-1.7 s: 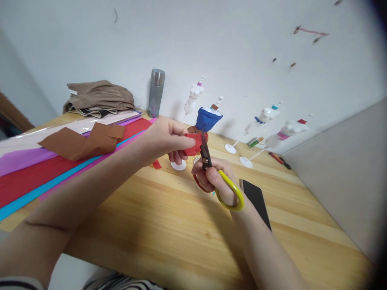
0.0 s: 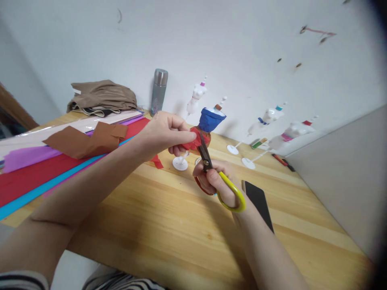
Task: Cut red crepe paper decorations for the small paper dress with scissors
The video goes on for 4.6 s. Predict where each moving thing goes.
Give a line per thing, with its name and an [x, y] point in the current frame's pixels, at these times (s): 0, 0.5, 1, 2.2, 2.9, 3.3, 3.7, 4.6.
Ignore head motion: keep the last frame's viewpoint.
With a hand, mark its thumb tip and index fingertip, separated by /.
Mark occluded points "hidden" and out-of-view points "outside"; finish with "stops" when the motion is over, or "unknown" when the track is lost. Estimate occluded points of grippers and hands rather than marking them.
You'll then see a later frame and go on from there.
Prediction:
left hand: [194, 138]/[189, 144] [194, 137]/[189, 143] [194, 135]/[188, 143] [192, 143]/[188, 150] [193, 145]/[188, 151] [193, 145]/[188, 152] [200, 144]/[188, 152] [192, 142]/[187, 149]

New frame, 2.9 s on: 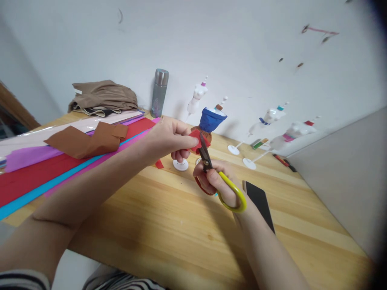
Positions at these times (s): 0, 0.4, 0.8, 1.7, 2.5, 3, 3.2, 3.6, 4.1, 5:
small red crepe paper piece: [200, 143] [200, 142] [200, 139] stops
left hand: [193, 145]/[189, 151] [194, 145]/[189, 152] [201, 145]/[189, 153] [192, 142]/[187, 149] [196, 142]/[190, 146] [197, 145]/[193, 149] [198, 143]/[192, 146] [198, 141]/[190, 137] [197, 143]/[191, 151] [189, 142]/[186, 149]

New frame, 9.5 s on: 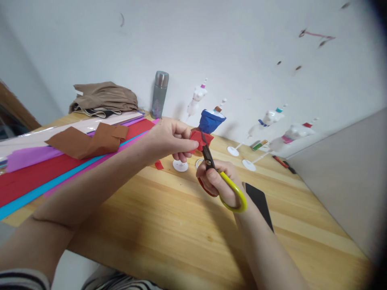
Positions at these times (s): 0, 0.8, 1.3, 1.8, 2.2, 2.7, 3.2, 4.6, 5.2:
left hand: [197, 147]/[188, 151] [197, 145]/[192, 151] [200, 145]/[195, 153] [199, 146]/[196, 154] [200, 146]/[196, 154] [196, 147]/[192, 153] [196, 146]/[195, 153] [199, 150]/[197, 156] [204, 152]/[199, 156]

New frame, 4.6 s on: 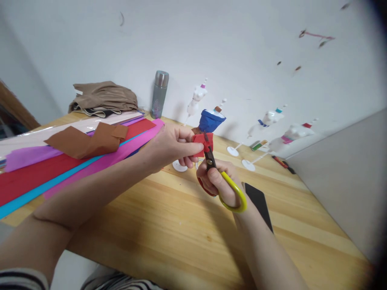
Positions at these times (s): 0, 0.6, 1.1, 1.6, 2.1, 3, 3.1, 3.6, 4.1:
left hand: [199, 150]/[196, 156] [204, 152]/[199, 156] [205, 145]/[200, 145] [201, 144]/[196, 153] [198, 144]/[195, 152] [199, 150]/[195, 156] stops

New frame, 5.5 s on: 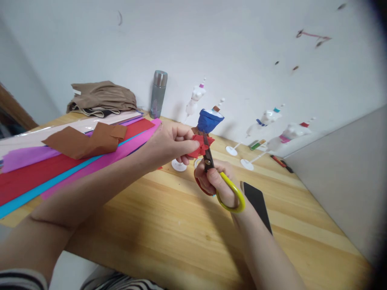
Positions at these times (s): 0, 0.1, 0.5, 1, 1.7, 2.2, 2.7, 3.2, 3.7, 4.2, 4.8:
left hand: [196, 148]/[193, 154] [196, 147]/[193, 153] [197, 150]/[191, 154] [197, 154]/[194, 158] [199, 156]/[197, 161] [199, 156]/[197, 161] [197, 156]/[193, 158] [197, 154]/[192, 156] stops

